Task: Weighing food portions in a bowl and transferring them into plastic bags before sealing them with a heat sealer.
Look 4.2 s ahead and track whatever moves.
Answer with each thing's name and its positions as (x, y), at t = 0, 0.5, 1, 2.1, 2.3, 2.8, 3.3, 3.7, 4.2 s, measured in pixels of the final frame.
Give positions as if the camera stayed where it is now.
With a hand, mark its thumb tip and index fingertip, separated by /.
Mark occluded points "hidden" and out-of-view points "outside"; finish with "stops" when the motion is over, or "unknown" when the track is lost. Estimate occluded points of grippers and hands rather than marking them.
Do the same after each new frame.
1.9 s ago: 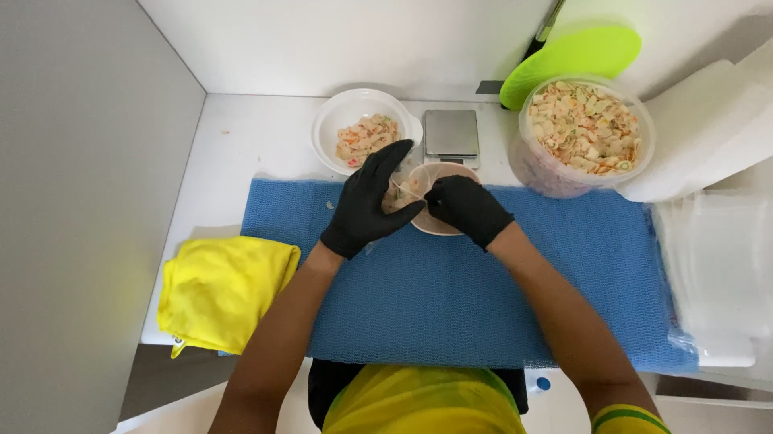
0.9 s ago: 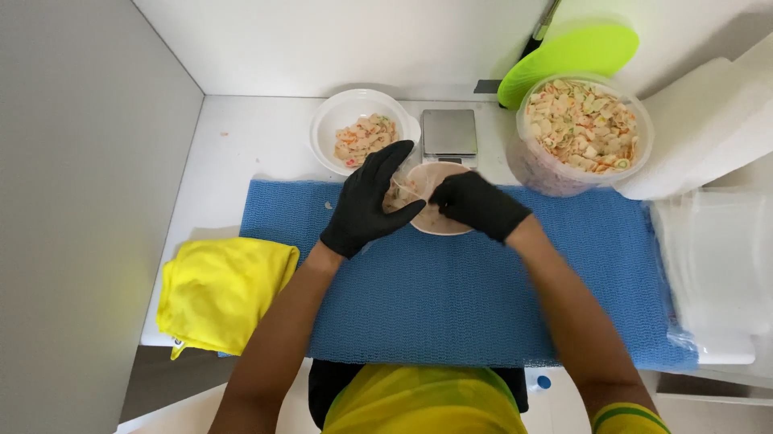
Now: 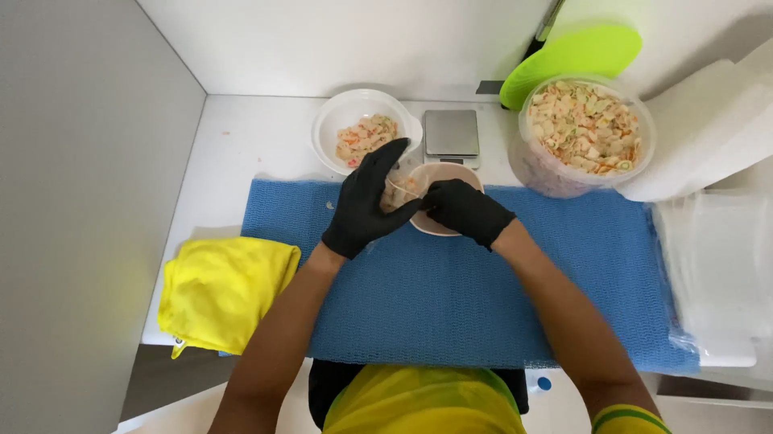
pink plastic bowl: (444, 199) (444, 199) (444, 199) (443, 198) (454, 189) (462, 170) (473, 60) (453, 67) (436, 93)
clear plastic bag of food flakes: (401, 190) (409, 193) (401, 191) (377, 182) (391, 184) (390, 185) (427, 180) (430, 191) (427, 192)
left hand: (424, 201)/(406, 143) (432, 211)/(416, 150) (423, 203)/(403, 143) (376, 187)/(332, 126) (402, 199)/(355, 136) (399, 202)/(372, 140) (446, 182)/(426, 124) (425, 164)/(428, 128) (421, 167)/(425, 133)
right hand: (421, 212)/(418, 202) (430, 177)/(428, 156) (437, 213)/(434, 202) (463, 183)/(469, 169) (480, 172)/(484, 157) (498, 160)/(503, 146) (523, 70)/(530, 34) (501, 75)/(520, 45) (486, 106)/(507, 89)

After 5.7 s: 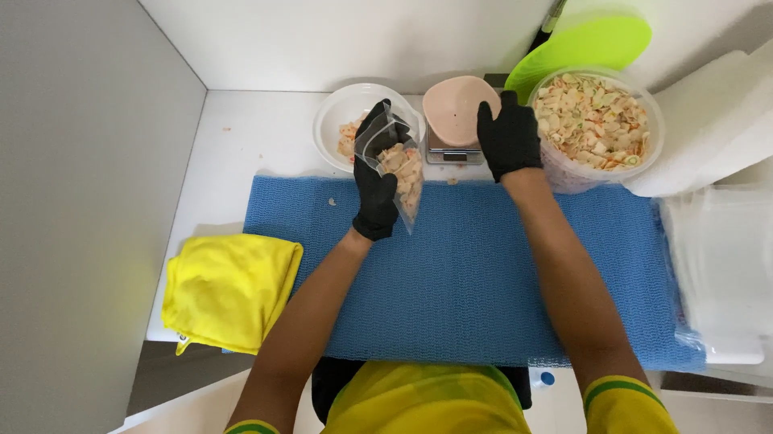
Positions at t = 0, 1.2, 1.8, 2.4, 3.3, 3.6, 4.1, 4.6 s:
clear plastic bag of food flakes: (397, 166) (394, 166) (396, 166) (433, 161) (443, 183) stops
left hand: (385, 159)/(367, 125) (389, 161)/(364, 118) (398, 164)/(364, 111) (469, 163)/(404, 107) (433, 144)/(428, 141) (438, 148)/(432, 138) (447, 156)/(437, 144) (429, 139)/(424, 138)
right hand: (481, 103)/(505, 95) (433, 170)/(435, 158) (435, 173)/(438, 159) (452, 161)/(468, 141) (473, 153)/(480, 157) (470, 154)/(478, 156) (468, 158)/(478, 165) (476, 153)/(482, 154)

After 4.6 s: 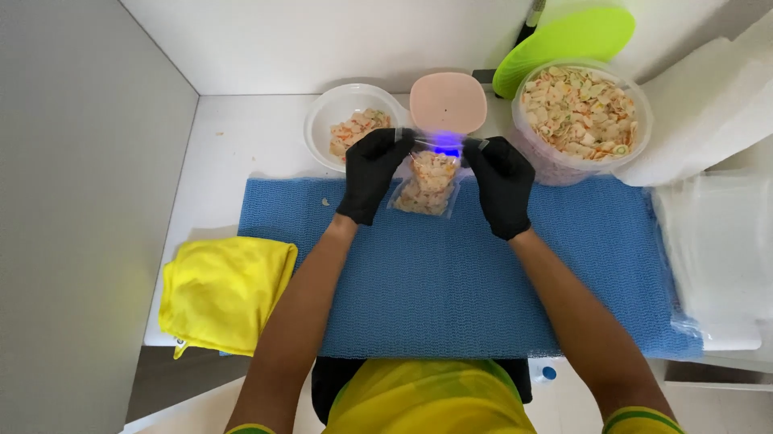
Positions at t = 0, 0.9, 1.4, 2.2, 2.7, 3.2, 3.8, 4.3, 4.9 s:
clear plastic bag of food flakes: (429, 177) (430, 189) (441, 183) (479, 127) (430, 167) (223, 130) (231, 114) stops
left hand: (415, 134)/(410, 133) (439, 167)/(433, 153) (447, 184)/(439, 150) (349, 109)/(360, 89) (447, 201)/(423, 141) (227, 130)/(178, 111) (268, 100)/(228, 72) (488, 243)/(475, 237) (484, 240)/(471, 242)
right hand: (462, 146)/(468, 148) (440, 170)/(447, 159) (478, 146)/(480, 148) (546, 89)/(540, 72) (462, 126)/(461, 117) (491, 195)/(489, 180) (566, 102)/(578, 69) (535, 126)/(530, 84) (541, 124)/(529, 106)

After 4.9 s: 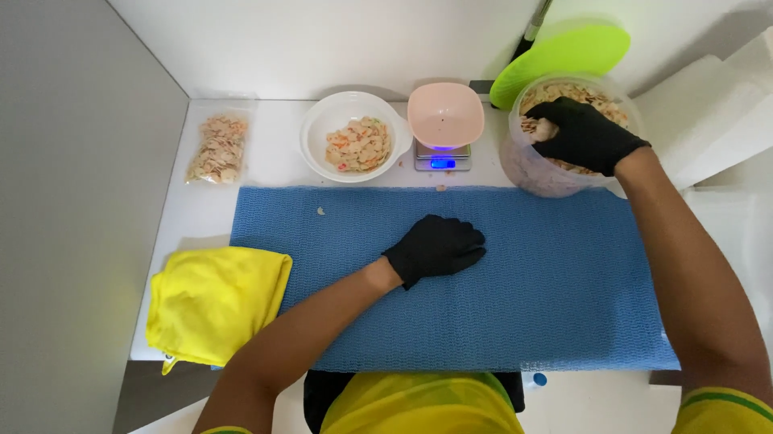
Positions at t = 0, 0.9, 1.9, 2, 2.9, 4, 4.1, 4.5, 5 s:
handful of dried food flakes: (542, 128) (596, 96) (461, 73) (441, 87) (439, 123) stops
left hand: (482, 254)/(468, 255) (482, 253)/(470, 254) (480, 254)/(477, 251) (481, 253)/(476, 248) (483, 249)/(482, 240) (480, 253)/(472, 252) (479, 252)/(470, 252) (433, 193)/(435, 184) (474, 237)/(454, 239)
right hand: (538, 139)/(526, 120) (572, 116)/(576, 97) (455, 95)/(443, 82) (438, 108)/(430, 95) (425, 185)/(428, 175) (550, 154)/(556, 108) (544, 151)/(549, 112) (570, 169)/(563, 131) (548, 156)/(556, 115)

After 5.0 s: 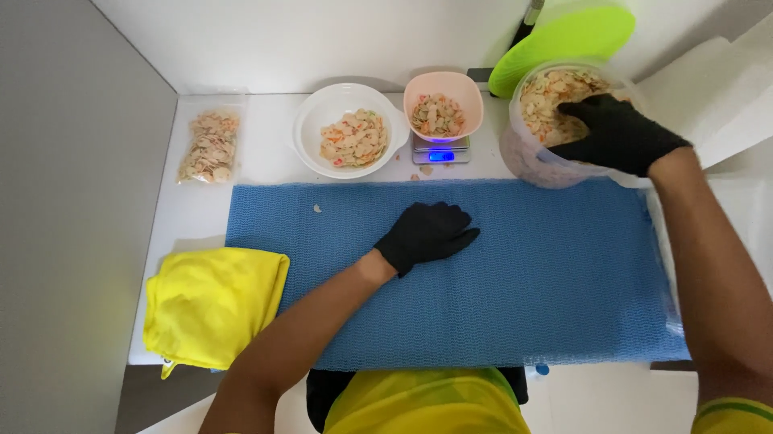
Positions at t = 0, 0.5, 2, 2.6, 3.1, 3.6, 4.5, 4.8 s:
handful of dried food flakes: hidden hidden (596, 80) (438, 63) hidden hidden hidden hidden
right hand: (551, 148)/(559, 104) (545, 132)/(546, 104) (579, 95)/(582, 84) (430, 80)/(428, 59) (441, 85)/(441, 69) (556, 148)/(559, 104) (556, 154)/(563, 115) (565, 142)/(572, 113)

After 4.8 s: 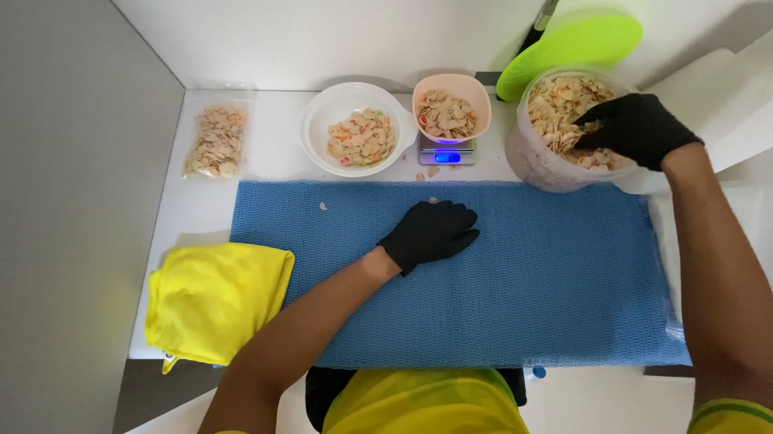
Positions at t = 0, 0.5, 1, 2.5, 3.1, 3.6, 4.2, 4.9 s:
handful of dried food flakes: (591, 125) (613, 90) (485, 58) hidden hidden hidden hidden hidden
right hand: (572, 146)/(578, 118) (602, 100)/(603, 93) (474, 76)/(470, 63) (554, 52)/(552, 42) (442, 97)/(440, 87) (408, 88)/(412, 68) (476, 83)/(474, 72) (456, 91)/(454, 85)

